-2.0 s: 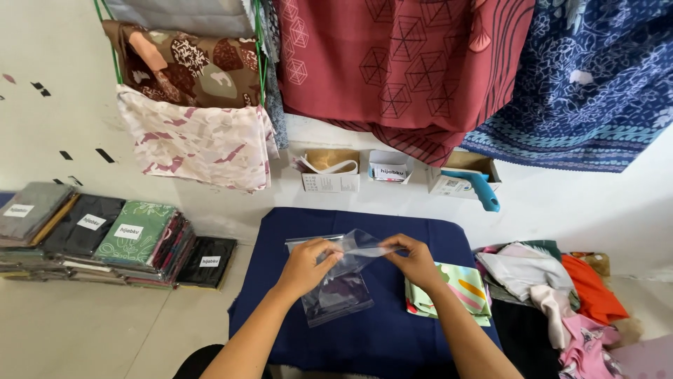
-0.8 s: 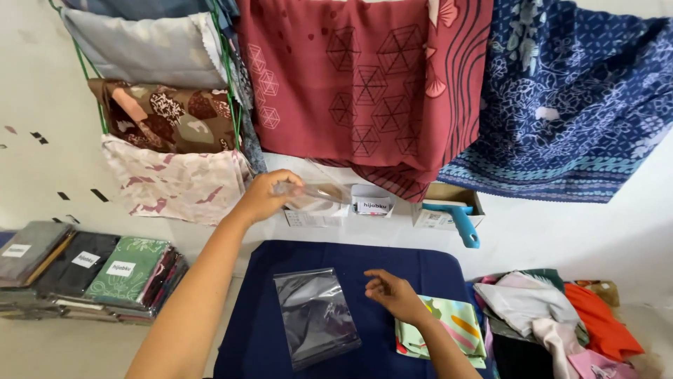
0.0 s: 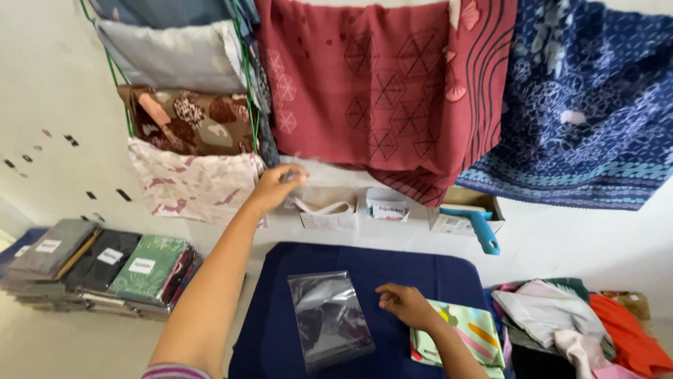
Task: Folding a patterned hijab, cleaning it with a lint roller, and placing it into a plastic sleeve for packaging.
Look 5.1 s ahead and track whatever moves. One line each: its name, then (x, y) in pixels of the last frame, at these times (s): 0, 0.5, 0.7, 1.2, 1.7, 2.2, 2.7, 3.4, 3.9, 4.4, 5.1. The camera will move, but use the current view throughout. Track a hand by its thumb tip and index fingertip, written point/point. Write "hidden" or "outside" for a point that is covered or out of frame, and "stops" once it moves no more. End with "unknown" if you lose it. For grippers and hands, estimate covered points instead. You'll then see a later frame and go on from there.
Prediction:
clear plastic sleeve: (330, 319) (330, 319) (330, 319) (330, 319) (330, 319) (330, 319) (330, 319) (329, 317) (331, 312) (324, 303) (322, 308)
clear plastic strip: (307, 172) (328, 176) (314, 176) (329, 177) (335, 191) (334, 188) (328, 200) stops
left hand: (304, 178)/(305, 176) (313, 185)/(313, 177) (310, 183)/(312, 181) (306, 184)/(313, 182) (344, 207)/(347, 176) (331, 179)/(334, 180) (326, 199)/(324, 174) (310, 333)/(312, 317) (302, 271)/(291, 257) (289, 282)/(286, 268) (285, 292)/(277, 285)
right hand: (381, 303)/(376, 294) (382, 306)/(377, 298) (382, 309)/(377, 300) (382, 311)/(377, 302) (383, 312)/(378, 302) (383, 312)/(377, 301) (384, 314)/(379, 304) (422, 368)/(419, 320) (396, 338)/(393, 315) (419, 339)/(416, 301) (430, 356)/(427, 306)

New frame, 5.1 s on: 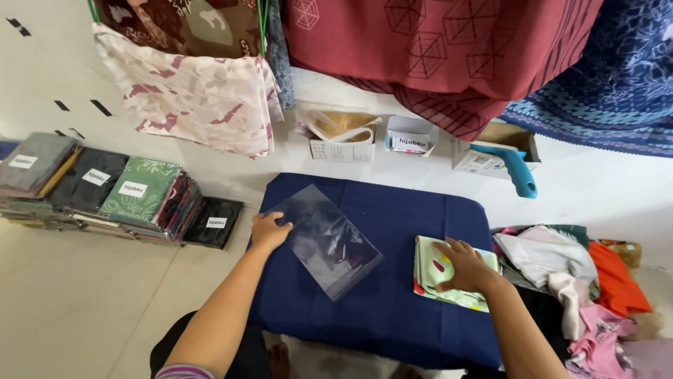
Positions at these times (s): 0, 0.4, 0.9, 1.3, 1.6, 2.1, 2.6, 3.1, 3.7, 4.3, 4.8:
light green patterned hijab: (455, 273) (455, 273) (455, 273) (456, 264) (449, 261) (444, 257) (451, 260) (410, 267) (420, 261) (386, 288) (390, 294)
left hand: (290, 224)/(280, 216) (316, 254)/(317, 231) (400, 289)/(417, 269) (435, 276)/(436, 266) (437, 251)/(434, 248) (435, 237)/(426, 233) (450, 247)/(438, 241) (416, 253)/(416, 235) (340, 269)/(342, 260) (341, 263)/(338, 260) (346, 252)/(346, 248)
right hand: (433, 292)/(434, 245) (430, 304)/(424, 251) (436, 296)/(428, 267) (447, 287)/(445, 270) (480, 271)/(469, 260) (479, 255)/(472, 253) (475, 252)/(488, 256) (419, 301)/(409, 270) (424, 286)/(409, 243) (396, 310)/(366, 277) (397, 313)/(371, 277)

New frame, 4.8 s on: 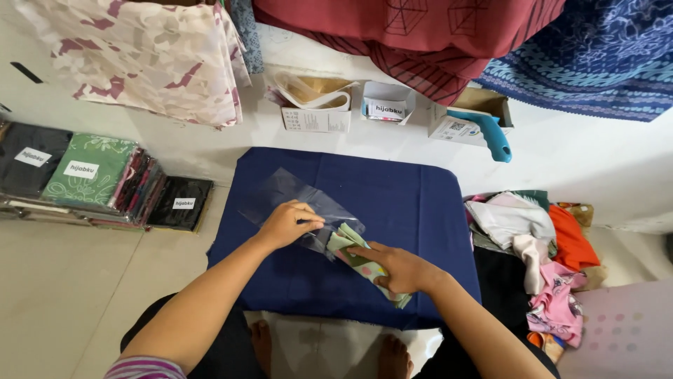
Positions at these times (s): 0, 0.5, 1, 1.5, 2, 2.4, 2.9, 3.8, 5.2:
clear plastic sleeve: (301, 211) (311, 206) (332, 205) (320, 204) (318, 215) (318, 216) (321, 222) (318, 213) (330, 222)
light green patterned hijab: (368, 264) (363, 257) (359, 246) (347, 241) (344, 232) (345, 242) (346, 248) (335, 231) (340, 239)
left hand: (323, 225)/(323, 222) (336, 229)/(337, 225) (328, 208)/(329, 197) (286, 194)/(297, 192) (316, 208)/(331, 211) (328, 224)/(328, 235) (346, 238)/(315, 238) (352, 245)/(307, 241) (316, 245)/(306, 245)
right hand: (376, 282)/(349, 249) (370, 272)/(353, 229) (365, 259)/(352, 216) (356, 256)/(342, 212) (352, 251)/(342, 207) (354, 259)/(344, 211) (355, 266)/(345, 216) (348, 255)/(348, 210) (330, 298)/(315, 267)

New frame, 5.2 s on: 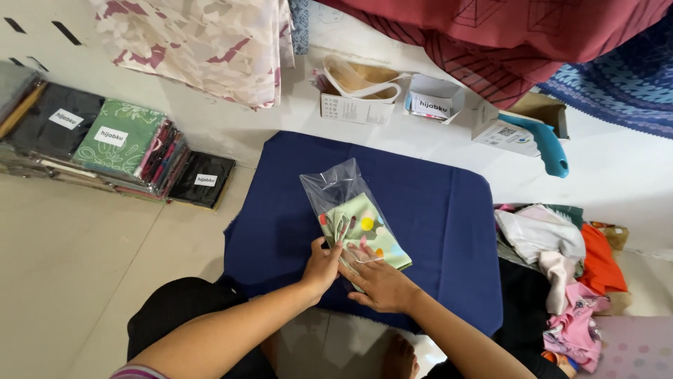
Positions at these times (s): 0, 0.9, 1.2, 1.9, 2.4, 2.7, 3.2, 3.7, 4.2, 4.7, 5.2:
clear plastic sleeve: (354, 219) (354, 221) (355, 222) (355, 222) (353, 221) (350, 220) (349, 220) (348, 218) (333, 207) (335, 209) (318, 206)
light green patterned hijab: (364, 238) (363, 236) (364, 237) (364, 236) (361, 233) (359, 233) (361, 233) (358, 231) (335, 209) (336, 210) (316, 206)
left hand: (339, 241)/(327, 239) (341, 249)/(319, 236) (371, 275)/(362, 262) (369, 259)/(372, 255) (361, 255)/(370, 253) (356, 250)/(365, 249) (359, 244)/(360, 253) (358, 268)/(363, 263) (345, 265)/(354, 255) (348, 262)/(351, 250) (330, 263)/(335, 237)
right hand: (347, 296)/(335, 263) (364, 286)/(349, 276) (386, 277)/(370, 260) (365, 271)/(362, 242) (345, 260)/(343, 224) (337, 257)/(331, 223) (346, 265)/(335, 228) (358, 269)/(352, 240) (334, 249)/(328, 217) (351, 271)/(341, 244) (342, 259)/(330, 239)

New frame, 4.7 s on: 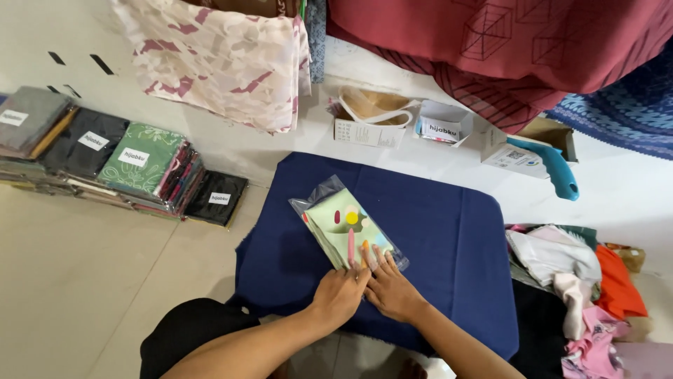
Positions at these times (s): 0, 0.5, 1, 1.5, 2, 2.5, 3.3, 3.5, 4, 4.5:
clear plastic sleeve: (346, 227) (329, 224) (319, 224) (335, 235) (343, 240) stops
light green patterned hijab: (347, 228) (327, 224) (310, 219) (325, 230) (335, 236) stops
left hand: (358, 281)/(362, 269) (341, 281)/(345, 255) (341, 273)/(345, 263) (368, 286)/(366, 277) (337, 242)/(332, 214) (340, 247)/(333, 215) (333, 238)/(330, 209) (334, 246)/(331, 211) (345, 251)/(347, 219) (346, 251)/(347, 220)
right hand: (361, 289)/(352, 262) (353, 277)/(340, 257) (336, 267)/(321, 238) (361, 273)/(348, 255) (368, 278)/(351, 259) (366, 278)/(356, 263) (371, 281)/(353, 273) (371, 282)/(357, 273) (374, 283)/(354, 269) (368, 282)/(355, 271)

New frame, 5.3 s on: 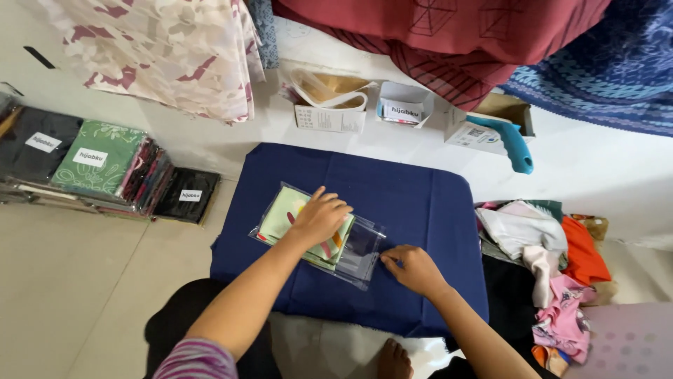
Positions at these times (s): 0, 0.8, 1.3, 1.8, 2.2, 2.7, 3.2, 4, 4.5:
clear plastic sleeve: (318, 235) (364, 190) (346, 200) (351, 212) (366, 215) (362, 228) stops
light green patterned hijab: (306, 226) (353, 196) (341, 212) (349, 223) (363, 225) (360, 243) stops
left hand: (345, 218)/(350, 211) (344, 155)/(347, 156) (312, 154)/(315, 155) (301, 175)/(305, 176) (317, 180)/(320, 182) (333, 187)/(330, 185) (357, 241)/(357, 215) (355, 232)/(355, 213) (344, 193)/(342, 194)
right hand: (381, 258)/(379, 260) (378, 244)/(391, 213) (399, 184)/(393, 181) (413, 188)/(402, 186) (425, 199)/(413, 198) (396, 196)/(392, 194) (363, 232)/(368, 208) (368, 225)/(371, 207) (390, 199)/(390, 197)

